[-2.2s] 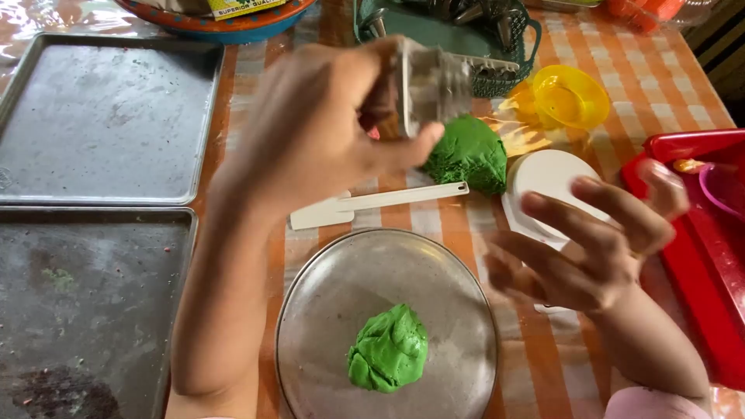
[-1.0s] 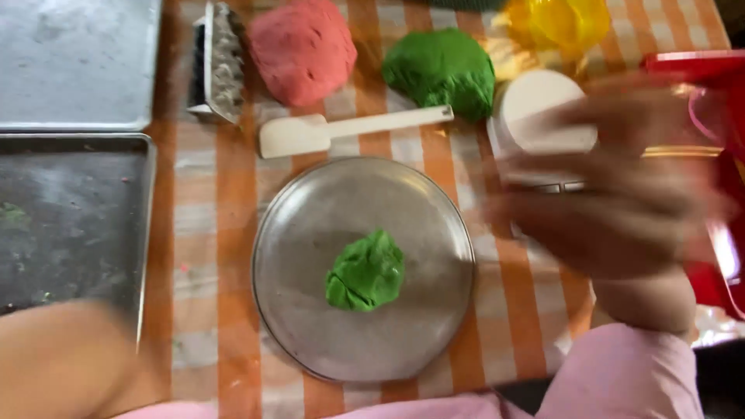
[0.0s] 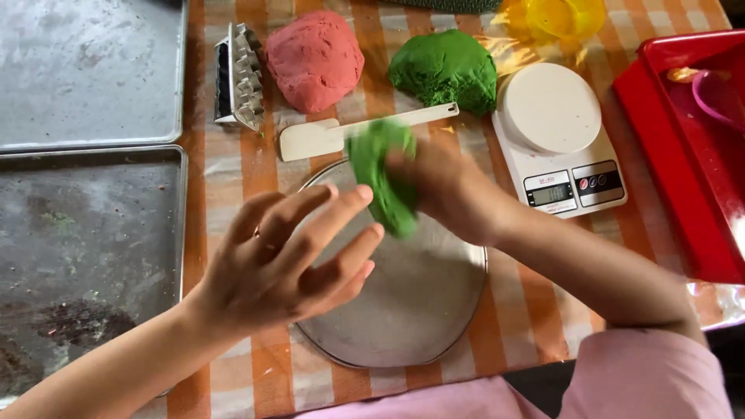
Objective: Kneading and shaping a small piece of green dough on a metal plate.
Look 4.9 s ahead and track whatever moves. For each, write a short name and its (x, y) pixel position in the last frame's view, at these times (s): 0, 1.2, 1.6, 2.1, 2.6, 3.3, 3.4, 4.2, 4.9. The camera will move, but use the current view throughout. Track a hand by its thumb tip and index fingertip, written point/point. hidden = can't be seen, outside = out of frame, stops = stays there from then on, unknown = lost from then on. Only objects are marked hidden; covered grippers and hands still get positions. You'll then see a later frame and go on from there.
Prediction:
small piece of green dough: (383, 175) (409, 305) (394, 251) (400, 260) (388, 255) (388, 248) (385, 249) (420, 269) (384, 290)
left hand: (375, 256)/(368, 225) (305, 345)/(299, 337) (302, 338)/(297, 333) (299, 330)/(293, 327) (308, 341)/(300, 337) (302, 336)/(295, 334) (300, 333)/(295, 334) (323, 361)/(309, 374) (346, 318)/(335, 332)
right hand: (395, 169)/(355, 158) (382, 291)/(415, 289) (388, 207)/(377, 225) (403, 258)/(397, 262) (380, 253)/(342, 218) (371, 246)/(369, 217) (367, 261)/(378, 230) (415, 254)/(440, 252) (360, 286)/(392, 278)

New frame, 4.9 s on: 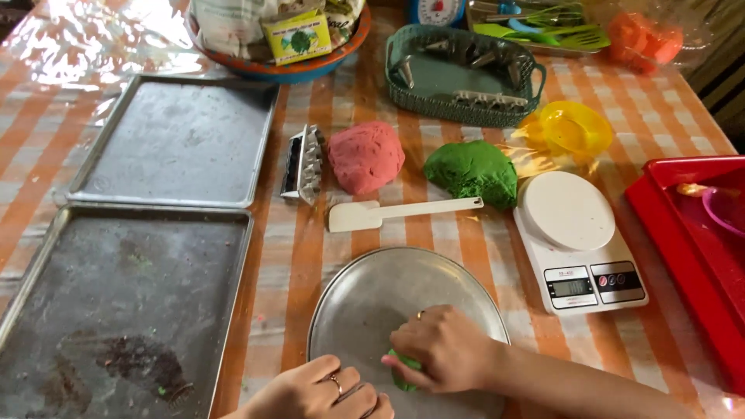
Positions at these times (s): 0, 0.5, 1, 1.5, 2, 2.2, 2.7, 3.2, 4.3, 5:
small piece of green dough: (409, 367) (412, 342) (416, 312) (439, 278) (437, 308) (411, 305) (423, 273) (424, 319) (413, 314) (460, 338)
left hand: (374, 389)/(361, 402) (380, 383)/(354, 398) (379, 379)/(358, 390) (376, 369)/(354, 384) (377, 367)/(351, 386) (379, 371)/(353, 387) (377, 378)/(359, 389) (379, 374)/(357, 389) (381, 369)/(353, 385) (380, 366)/(353, 386)
right hand: (386, 360)/(415, 357) (389, 325)/(414, 330) (398, 292)/(424, 300) (422, 289)/(429, 263) (419, 311)/(423, 286) (403, 326)/(410, 267) (411, 297)/(405, 245) (416, 297)/(427, 296) (405, 299)/(390, 252) (467, 311)/(487, 331)

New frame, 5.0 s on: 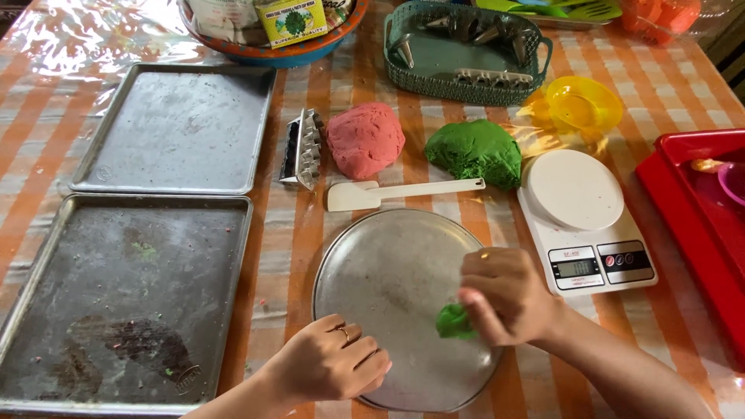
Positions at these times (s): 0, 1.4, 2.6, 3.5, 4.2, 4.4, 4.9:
small piece of green dough: (460, 319) (435, 308) (433, 308) (407, 282) (396, 271) (426, 298) (402, 296)
right hand: (466, 292)/(488, 312) (411, 302)/(434, 304) (409, 332)/(411, 269) (405, 333)/(411, 264) (410, 278)/(401, 263) (431, 285)/(420, 273) (392, 330)/(382, 276)

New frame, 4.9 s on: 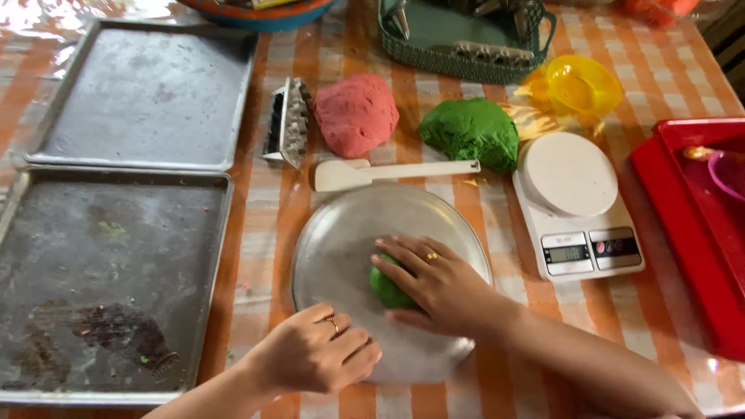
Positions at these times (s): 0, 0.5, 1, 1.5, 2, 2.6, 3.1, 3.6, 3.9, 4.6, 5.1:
small piece of green dough: (396, 282) (438, 267) (415, 265) (406, 255) (402, 304) (380, 283) (387, 289) (390, 275) (392, 285) (392, 300) (406, 311)
left hand: (372, 342)/(347, 357) (378, 342)/(357, 352) (412, 252)/(398, 262) (376, 280)/(371, 272) (308, 309)/(298, 289) (328, 330)/(325, 330) (318, 357)/(314, 357) (335, 398)/(336, 408) (334, 399)/(335, 406) (339, 377)/(339, 390) (335, 386)/(340, 395)
right hand: (384, 316)/(375, 260) (452, 212)/(458, 250) (404, 222)/(417, 237) (411, 226)/(431, 235) (499, 275)/(405, 191) (343, 214)/(333, 175) (352, 189)/(337, 178) (284, 282)/(266, 235) (313, 285)/(293, 277) (349, 299)/(374, 272) (418, 366)/(424, 316)

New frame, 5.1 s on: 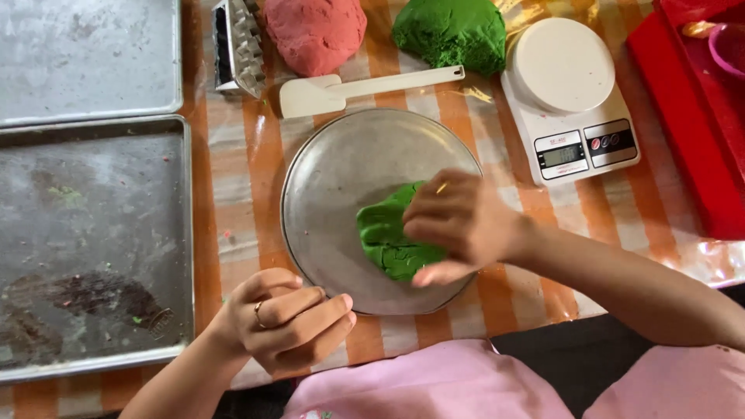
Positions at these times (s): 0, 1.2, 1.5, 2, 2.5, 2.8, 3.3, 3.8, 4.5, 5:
small piece of green dough: (402, 232) (394, 221) (390, 217) (405, 224) (412, 160) (383, 216) (379, 210) (377, 194) stops
left hand: (338, 312)/(344, 320) (351, 304)/(359, 308) (352, 297)/(354, 302) (346, 296)/(353, 299) (347, 296)/(352, 300) (352, 288)/(357, 285) (391, 261)/(382, 241) (369, 230)/(372, 224) (376, 242)/(382, 236) (364, 225)/(373, 203)
right hand: (419, 281)/(420, 234) (298, 172)/(282, 134) (341, 128)/(322, 103) (412, 254)/(396, 195) (431, 186)/(405, 122) (423, 229)/(415, 154) (391, 257)/(389, 240) (405, 238)/(398, 226) (410, 251)/(404, 231) (401, 220)/(393, 201)

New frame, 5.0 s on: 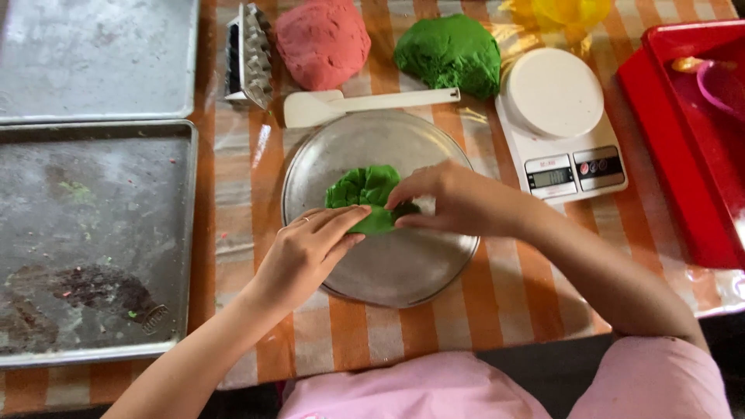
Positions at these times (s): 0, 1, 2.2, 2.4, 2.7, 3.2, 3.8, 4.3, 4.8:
small piece of green dough: (369, 200) (359, 189) (358, 176) (359, 170) (359, 170) (366, 202) (368, 182) (368, 185) (371, 178)
round metal plate: (383, 208) (383, 208) (383, 208) (384, 205) (386, 213) (393, 231) stops
left hand: (357, 232)/(367, 211) (347, 214)/(343, 186) (345, 193)/(348, 159) (342, 185)/(341, 152) (347, 191)/(335, 149) (361, 215)/(344, 182) (360, 201)/(358, 159) (358, 193)/(359, 180) (357, 190)/(358, 188)
right hand: (393, 229)/(386, 210) (371, 215)/(365, 196) (363, 196)/(363, 165) (362, 194)/(358, 156) (364, 191)/(360, 151) (373, 213)/(369, 186) (370, 195)/(364, 163) (367, 192)/(367, 189) (369, 200)/(373, 179)

